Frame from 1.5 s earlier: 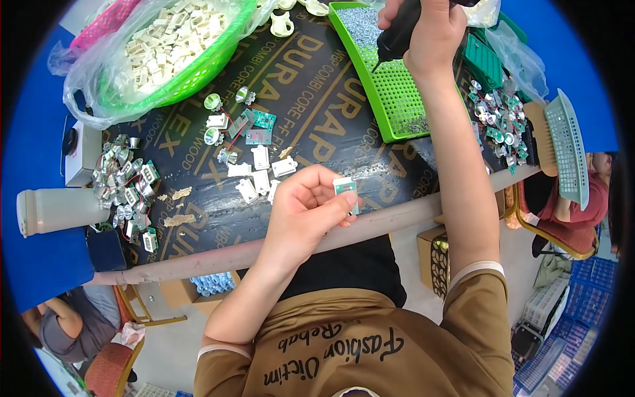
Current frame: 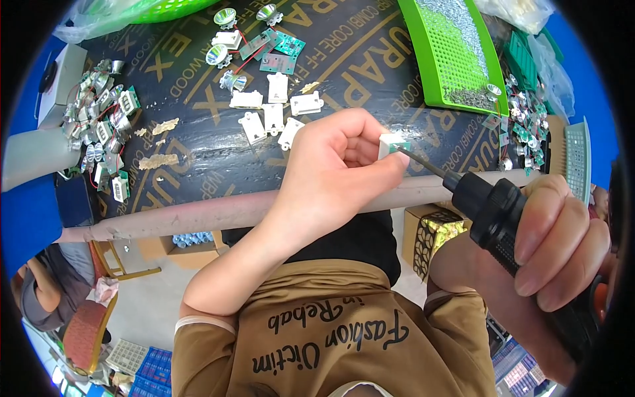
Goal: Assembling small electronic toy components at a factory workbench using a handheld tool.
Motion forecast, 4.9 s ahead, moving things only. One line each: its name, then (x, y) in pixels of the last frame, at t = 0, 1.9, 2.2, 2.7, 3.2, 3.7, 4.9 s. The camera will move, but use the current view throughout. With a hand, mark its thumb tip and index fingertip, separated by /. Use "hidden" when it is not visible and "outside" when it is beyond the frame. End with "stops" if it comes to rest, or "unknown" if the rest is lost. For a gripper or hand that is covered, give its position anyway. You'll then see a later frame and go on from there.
black and orange electric screwdriver: (526, 243) (519, 13) outside outside (575, 96) (523, 256) (509, 237)
green circuit board with white plastic housing: (395, 148) (383, 140) (380, 140) (383, 145) (391, 139) (390, 137) (385, 133)
left hand: (394, 162)/(392, 153) (389, 147)/(391, 128) (386, 149)/(386, 131) (385, 158)/(380, 138) (390, 142)/(390, 124) (389, 139)/(391, 130) (386, 137)/(385, 128)

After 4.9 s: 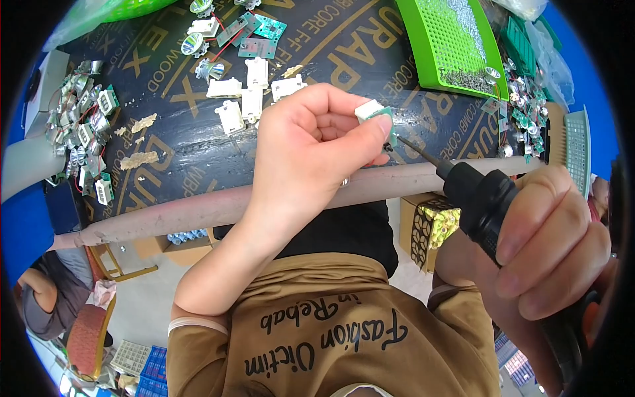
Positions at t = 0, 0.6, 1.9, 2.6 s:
black and orange electric screwdriver: (516, 233) (505, 217) (536, 20) (538, 35)
green circuit board with white plastic housing: (376, 118) (369, 111) (34, 168) hidden
left hand: (377, 122)/(377, 113) (375, 116)/(372, 109) (38, 154)/(28, 133) (177, 105)/(179, 95)
right hand: outside/(580, 308) (547, 342)/(588, 224) (526, 10)/outside (492, 51)/(529, 53)

